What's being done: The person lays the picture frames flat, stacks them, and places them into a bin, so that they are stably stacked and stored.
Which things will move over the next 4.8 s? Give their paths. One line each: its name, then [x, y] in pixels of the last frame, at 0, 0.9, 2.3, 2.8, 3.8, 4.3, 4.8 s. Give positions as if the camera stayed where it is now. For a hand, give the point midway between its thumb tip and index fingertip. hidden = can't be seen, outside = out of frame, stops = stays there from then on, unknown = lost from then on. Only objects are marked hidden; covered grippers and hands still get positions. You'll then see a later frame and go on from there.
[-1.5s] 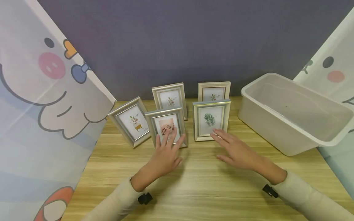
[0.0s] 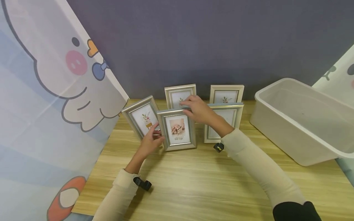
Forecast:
silver picture frame with pink flower print: [177, 130] [177, 129] [177, 125] [186, 126] [196, 132] [198, 132] [201, 131]
left hand: [160, 131] [161, 134] [158, 124] [170, 120] [188, 119] [184, 119] [173, 120]
right hand: [180, 107] [176, 109] [188, 111] [206, 121] [219, 143] [222, 142] [227, 143]

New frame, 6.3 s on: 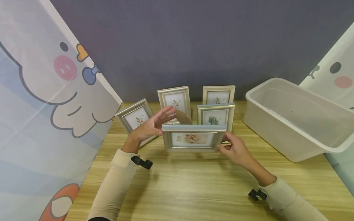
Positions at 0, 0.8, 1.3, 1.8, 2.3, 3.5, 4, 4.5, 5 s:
silver picture frame with pink flower print: [194, 138] [195, 136] [196, 135] [196, 136] [196, 142] [198, 166] stops
left hand: [166, 118] [167, 119] [168, 124] [168, 126] [169, 129] [176, 149] [177, 152] stops
right hand: [219, 144] [221, 144] [221, 144] [222, 144] [223, 150] [222, 168] stops

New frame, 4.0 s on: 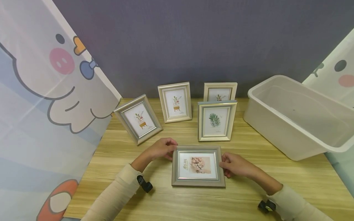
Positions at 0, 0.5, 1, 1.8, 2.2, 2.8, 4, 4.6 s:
left hand: [176, 149] [177, 150] [177, 150] [177, 149] [181, 140] [195, 132] [201, 132] [200, 128]
right hand: [222, 169] [222, 169] [222, 168] [223, 163] [229, 143] [227, 108] [215, 104] [216, 99]

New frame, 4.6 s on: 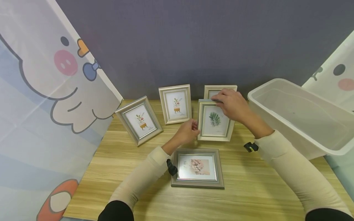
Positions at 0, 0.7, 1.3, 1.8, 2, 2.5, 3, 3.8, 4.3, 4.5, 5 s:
cream picture frame with green leaf print: [216, 120] [212, 120] [205, 122] [201, 124] [200, 125] [201, 125] [203, 126] [202, 130] stops
left hand: [200, 130] [192, 122] [188, 116] [189, 113] [190, 114] [186, 114] [179, 115] stops
right hand: [216, 101] [224, 104] [226, 116] [224, 125] [224, 129] [225, 130] [228, 130] stops

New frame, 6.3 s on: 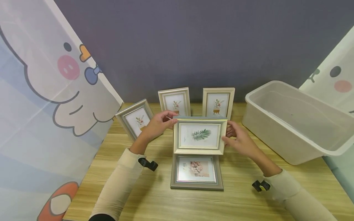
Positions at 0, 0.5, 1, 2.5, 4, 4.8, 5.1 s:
cream picture frame with green leaf print: [200, 136] [198, 147] [197, 157] [197, 167] [194, 168] stops
left hand: [177, 120] [176, 130] [175, 141] [176, 152] [121, 132] [123, 135] [124, 135]
right hand: [224, 131] [220, 136] [217, 145] [216, 156] [192, 113] [143, 103] [135, 101]

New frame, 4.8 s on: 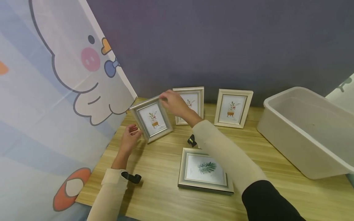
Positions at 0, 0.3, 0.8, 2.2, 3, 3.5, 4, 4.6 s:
silver picture frame with potted plant print: [152, 119] [152, 119] [152, 120] [152, 117] [158, 115] [169, 115] [180, 120] [191, 125]
left hand: [135, 129] [137, 129] [139, 130] [137, 129] [138, 121] [150, 113] [164, 110] [183, 111]
right hand: [158, 99] [150, 97] [150, 100] [153, 97] [171, 102] [185, 106] [198, 119] [212, 131]

